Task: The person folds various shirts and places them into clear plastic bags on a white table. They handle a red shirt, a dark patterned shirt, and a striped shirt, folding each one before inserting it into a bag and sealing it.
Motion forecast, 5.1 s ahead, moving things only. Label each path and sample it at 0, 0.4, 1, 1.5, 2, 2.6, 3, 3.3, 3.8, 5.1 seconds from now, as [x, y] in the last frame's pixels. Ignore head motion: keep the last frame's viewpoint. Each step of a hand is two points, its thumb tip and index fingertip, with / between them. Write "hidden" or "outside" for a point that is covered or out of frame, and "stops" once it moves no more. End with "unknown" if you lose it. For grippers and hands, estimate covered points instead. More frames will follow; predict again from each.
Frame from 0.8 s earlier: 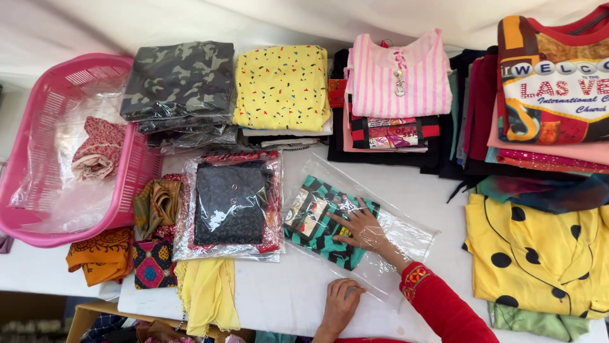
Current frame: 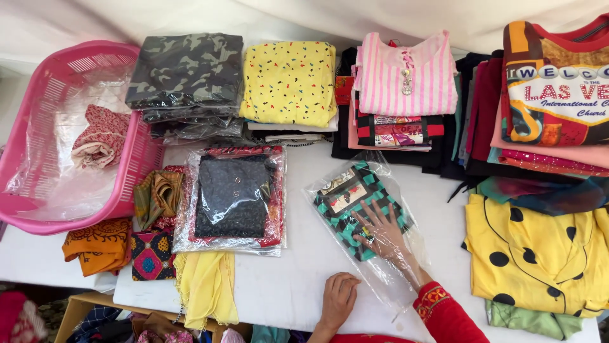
green and black striped shirt: [363, 210] [356, 207] [366, 216] [363, 223] [365, 215] [366, 215] [365, 215] [365, 215] [364, 215] [376, 207]
clear plastic bag: [373, 231] [370, 232] [371, 244] [371, 248] [368, 238] [369, 237] [369, 241] [368, 240] [370, 238] [380, 231]
left hand: [354, 287]/[357, 280] [340, 266]/[345, 267] [337, 267]/[341, 266] [383, 296]/[380, 275] [401, 302]/[401, 277] [397, 296]/[399, 275] [398, 301]/[400, 279] [399, 299]/[400, 278] [396, 298]/[401, 282] [404, 313]/[400, 281]
right hand: [353, 237]/[352, 211] [362, 239]/[360, 214] [397, 311]/[398, 289] [377, 312]/[379, 288] [349, 266]/[357, 246] [350, 247]/[356, 235] [365, 257]/[365, 243] [351, 247]/[355, 233] [366, 249]/[361, 237] [372, 271]/[367, 246]

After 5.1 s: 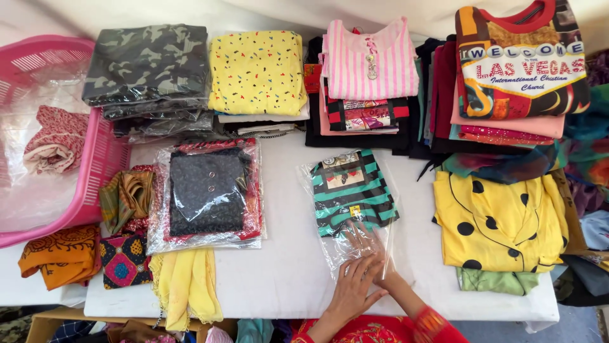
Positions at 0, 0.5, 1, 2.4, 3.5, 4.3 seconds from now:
green and black striped shirt: [352, 191] [351, 197] [351, 197] [353, 201] [341, 176] [328, 164]
clear plastic bag: [357, 214] [362, 221] [349, 216] [356, 218] [340, 191] [331, 167]
left hand: [385, 290]/[379, 260] [378, 287]/[378, 258] [376, 293]/[375, 261] [305, 234]/[306, 227] [294, 203]/[284, 188] [293, 173]/[281, 165]
right hand: [352, 254]/[346, 230] [425, 281]/[426, 271] [389, 233]/[391, 216] [415, 223]/[416, 217] [387, 205]/[397, 169] [370, 163]/[375, 131]

